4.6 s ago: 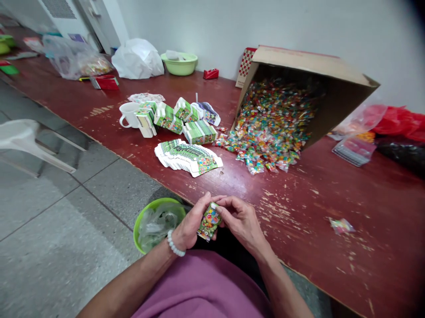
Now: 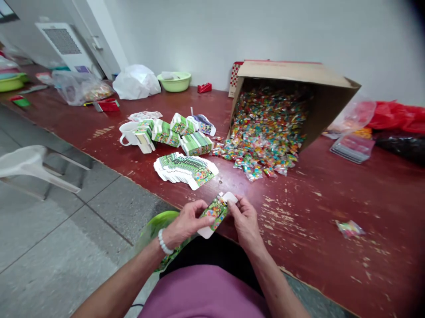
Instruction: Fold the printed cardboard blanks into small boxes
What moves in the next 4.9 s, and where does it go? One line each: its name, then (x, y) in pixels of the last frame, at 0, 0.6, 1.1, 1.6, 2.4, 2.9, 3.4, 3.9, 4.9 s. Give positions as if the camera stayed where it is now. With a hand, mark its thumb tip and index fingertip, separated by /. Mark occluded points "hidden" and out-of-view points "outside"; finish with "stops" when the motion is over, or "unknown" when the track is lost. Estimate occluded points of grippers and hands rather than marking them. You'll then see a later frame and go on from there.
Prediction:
small green printed box: (215, 213) (212, 241) (214, 228) (222, 220) (218, 235) (218, 237) (218, 239) (214, 236) (216, 237)
left hand: (217, 218)/(215, 215) (211, 252)/(230, 257) (230, 233)/(227, 234) (223, 224)/(217, 201) (221, 217)/(224, 211) (219, 211)/(236, 220) (221, 212)/(235, 216) (218, 210)/(232, 223) (221, 231)/(225, 223)
right hand: (228, 200)/(227, 195) (221, 219)/(218, 202) (223, 219)/(219, 221) (230, 214)/(232, 204) (230, 218)/(229, 221) (225, 220)/(224, 221) (227, 221)/(226, 223) (225, 225)/(223, 225) (257, 176)/(251, 165)

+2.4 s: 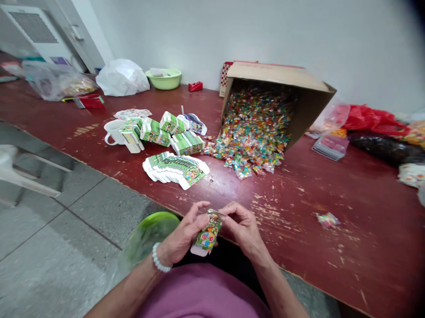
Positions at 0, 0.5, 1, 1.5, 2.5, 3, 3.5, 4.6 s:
small green printed box: (208, 233) (208, 235) (208, 238) (205, 235) (206, 236) (172, 268) (203, 220) (201, 225)
left hand: (210, 215)/(214, 210) (209, 209)/(226, 218) (211, 211)/(225, 215) (208, 209)/(222, 221) (211, 230)/(215, 221) (170, 272)/(177, 261) (210, 224)/(212, 216) (207, 210)/(211, 208)
right hand: (219, 216)/(219, 219) (214, 218)/(214, 219) (217, 219)/(215, 221) (214, 223)/(213, 224) (247, 175)/(241, 165) (256, 175)/(251, 166) unknown

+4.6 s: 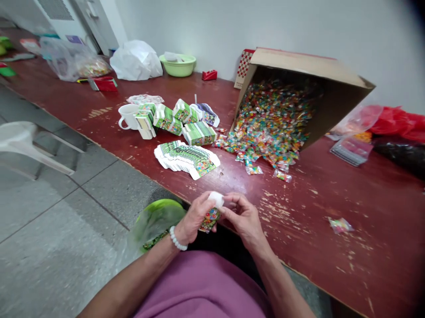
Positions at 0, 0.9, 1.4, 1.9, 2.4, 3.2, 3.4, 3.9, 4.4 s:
small green printed box: (211, 215) (195, 221) (189, 220) hidden hidden hidden hidden hidden hidden
small green printed box: (205, 166) (205, 166) (205, 166) (205, 166) (205, 166) (205, 166) (207, 166) (208, 211) (209, 212)
left hand: (220, 200)/(223, 199) (207, 202)/(218, 202) (192, 201)/(200, 200) unknown
right hand: (220, 208)/(222, 201) (205, 211)/(202, 212) (187, 238)/(204, 195) (205, 221)/(211, 199) (206, 219)/(210, 200) (211, 164)/(217, 158) (217, 162)/(218, 161) (221, 189)/(218, 190) (222, 199)/(219, 184)

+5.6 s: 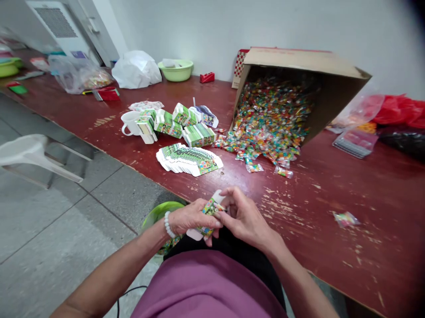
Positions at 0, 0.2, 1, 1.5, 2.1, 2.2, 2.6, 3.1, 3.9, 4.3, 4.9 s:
small green printed box: (208, 216) (210, 212) (217, 214) (214, 219) (214, 216) (213, 216) (217, 217) (206, 204) (211, 210) (221, 224) (211, 219)
small clear packet of colorful pieces: (254, 167) (254, 167) (254, 167) (254, 167) (254, 167) (254, 167) (254, 167) (254, 166) (232, 201) (229, 205) hidden
left hand: (224, 227)/(221, 229) (225, 213)/(223, 217) (219, 207)/(221, 198) (218, 204)/(216, 191) (217, 193)/(225, 191) (217, 193)/(225, 191) (225, 195)/(228, 191) (212, 204)/(210, 190) (213, 212)/(211, 196) (226, 228)/(228, 219) (212, 199)/(222, 206)
right hand: (220, 213)/(221, 196) (221, 202)/(219, 200) (226, 199)/(224, 201) (225, 202)/(223, 203) (220, 198)/(223, 203) (220, 198)/(223, 203) (225, 200)/(221, 201) (251, 167)/(256, 165) (235, 199)/(231, 193) (229, 201)/(231, 201) (226, 209)/(222, 202)

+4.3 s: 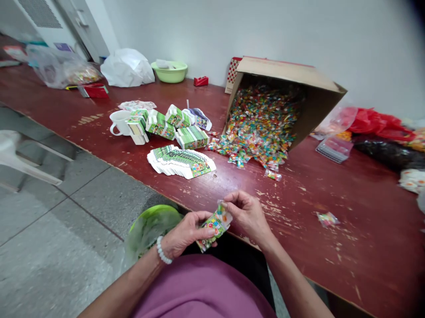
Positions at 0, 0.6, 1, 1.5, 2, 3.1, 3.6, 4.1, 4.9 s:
small green printed box: (214, 227) (204, 222) (201, 222) (197, 223) (196, 223) (157, 246) hidden hidden hidden
clear plastic liner bag: (147, 237) (147, 237) (147, 237) (147, 237) (147, 237) (147, 237) hidden hidden (157, 241)
left hand: (219, 231)/(221, 222) (204, 202)/(215, 208) (206, 203)/(209, 204) (200, 199)/(207, 194) (197, 196)/(213, 199) (164, 225)/(166, 226) unknown
right hand: (222, 203)/(224, 204) (219, 212)/(215, 204) (210, 213)/(209, 214) (207, 210)/(205, 210) (202, 209)/(203, 212) (196, 225)/(197, 208) (201, 223)/(201, 207) (197, 223)/(198, 205) (200, 225)/(198, 214)

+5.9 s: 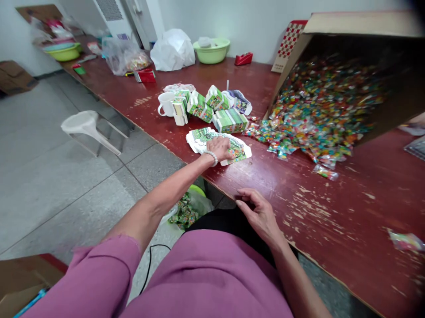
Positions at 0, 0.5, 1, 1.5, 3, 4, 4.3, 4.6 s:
small green printed box: (236, 154) (239, 192) (240, 197) (251, 193) (242, 205) (231, 218) (209, 222) (235, 196)
small clear packet of colorful pieces: hidden hidden hidden hidden hidden (284, 149) (297, 166) (284, 176)
left hand: (234, 158)/(229, 150) (244, 199)/(248, 198) (252, 216)/(252, 217) (255, 196)/(244, 178) (247, 179)/(262, 196) (242, 217)/(240, 203) (207, 223)/(212, 214) (241, 201)/(233, 194)
right hand: (240, 201)/(239, 193) (249, 180)/(247, 174) (246, 194)/(245, 178) (256, 186)/(259, 172) (250, 190)/(248, 192) (279, 155)/(276, 150) (305, 161)/(300, 160) (294, 168)/(287, 168)

